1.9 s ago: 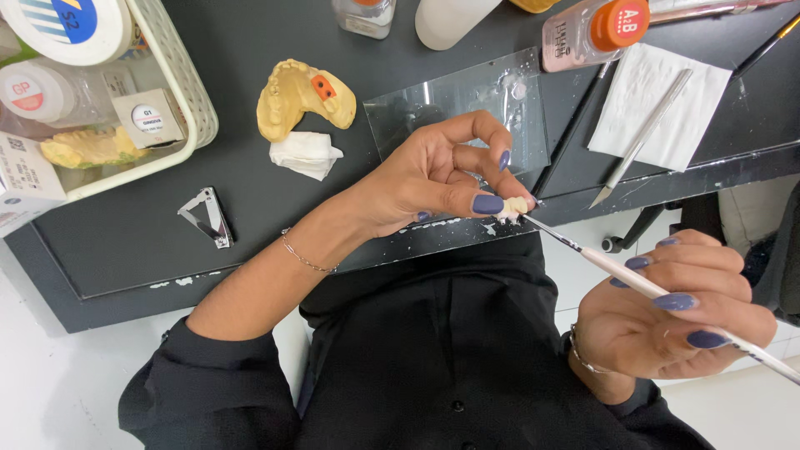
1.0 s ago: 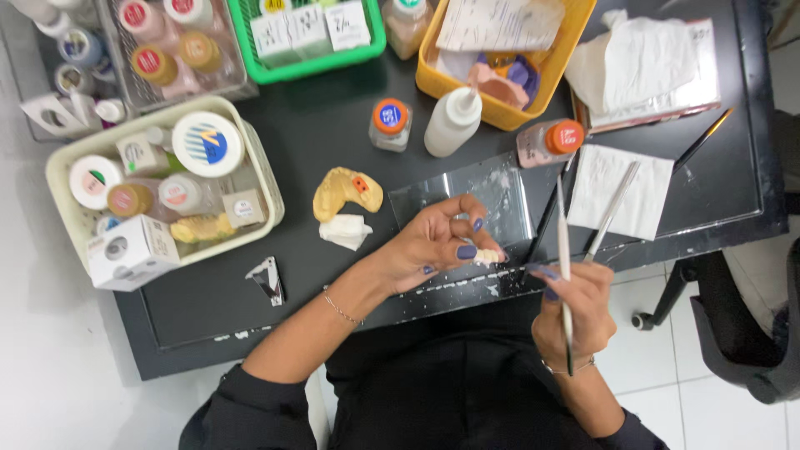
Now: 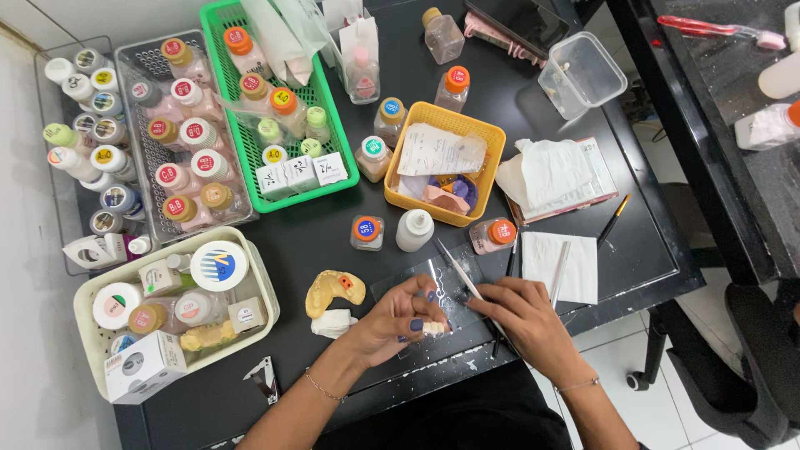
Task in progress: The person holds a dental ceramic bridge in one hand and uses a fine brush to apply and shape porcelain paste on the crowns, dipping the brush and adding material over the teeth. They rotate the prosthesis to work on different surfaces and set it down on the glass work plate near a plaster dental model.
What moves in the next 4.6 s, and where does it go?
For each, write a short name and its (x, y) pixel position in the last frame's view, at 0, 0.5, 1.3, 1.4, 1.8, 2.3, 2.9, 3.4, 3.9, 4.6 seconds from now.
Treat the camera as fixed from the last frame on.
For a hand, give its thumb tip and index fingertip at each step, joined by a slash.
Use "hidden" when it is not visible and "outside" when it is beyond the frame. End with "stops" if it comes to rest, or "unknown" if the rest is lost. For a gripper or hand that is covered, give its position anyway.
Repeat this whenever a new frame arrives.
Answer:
small ceramic dental bridge: (434, 328) (428, 309) (444, 318) (444, 321) (449, 339) (454, 349) (451, 340) (449, 335) (443, 323) (444, 323)
white-handled sculpting brush tool: (472, 289) (449, 300) (449, 300) (449, 300) (449, 300) (449, 300) (449, 300) (449, 300) (449, 300) (535, 309)
left hand: (418, 327)/(429, 295) (411, 312)/(411, 286) (432, 322)/(426, 296) (429, 323)/(428, 294) (433, 337)/(439, 301) (435, 350)/(445, 309) (435, 343)/(443, 307) (434, 343)/(439, 304) (427, 328)/(424, 296) (431, 334)/(424, 304)
right hand: (498, 318)/(475, 299) (535, 327)/(522, 310) (467, 333)/(476, 313) (453, 338)/(464, 312) (449, 355)/(450, 327) (456, 366)/(457, 338) (460, 353)/(467, 339) (465, 347)/(491, 337) (462, 343)/(474, 314) (572, 343)/(575, 334)

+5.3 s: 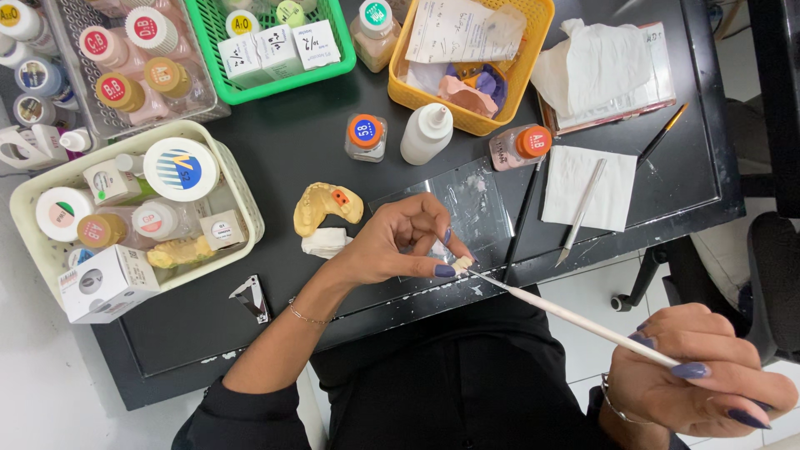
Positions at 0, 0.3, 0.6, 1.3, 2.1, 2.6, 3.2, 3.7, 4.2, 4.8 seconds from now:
small ceramic dental bridge: (461, 264) (461, 263) (462, 264) (450, 249) (459, 235) (467, 253) (469, 256) (470, 254) (472, 253) (471, 247)
white-handled sculpting brush tool: (606, 334) (607, 337) (607, 340) (655, 275) (517, 209) (511, 203) stops
left hand: (444, 271)/(438, 236) (443, 271)/(436, 236) (444, 270)/(440, 236) (434, 257)/(425, 222) (440, 239)/(429, 216) (450, 258)/(442, 232) (453, 260)/(446, 231) (453, 258)/(446, 230) (452, 256)/(447, 231) (454, 246)/(446, 229)
right hand: (746, 421)/(704, 360) (751, 424)/(702, 366) (749, 423)/(700, 368) (747, 389)/(723, 361) (524, 269)/(535, 254) (471, 273)/(494, 261) (472, 270)/(492, 257) (475, 266)/(494, 252) (478, 265)/(493, 251) (476, 257)/(489, 244)

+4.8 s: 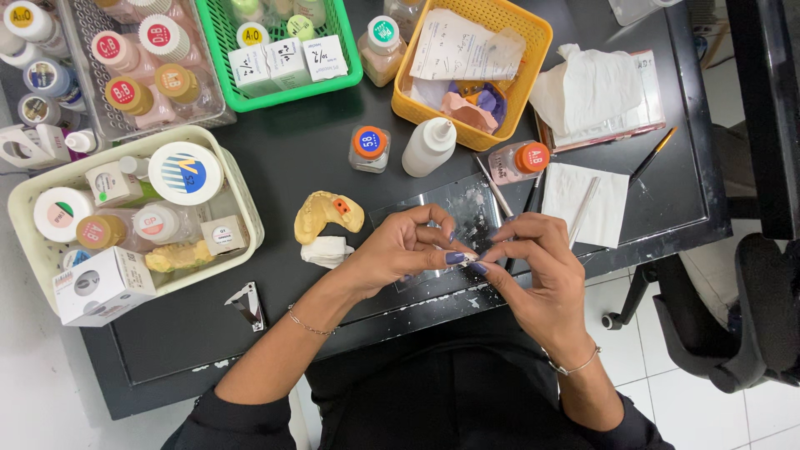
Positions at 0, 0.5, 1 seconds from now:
right hand: (475, 268)/(488, 256) (486, 266)/(494, 250) (506, 247)/(510, 227)

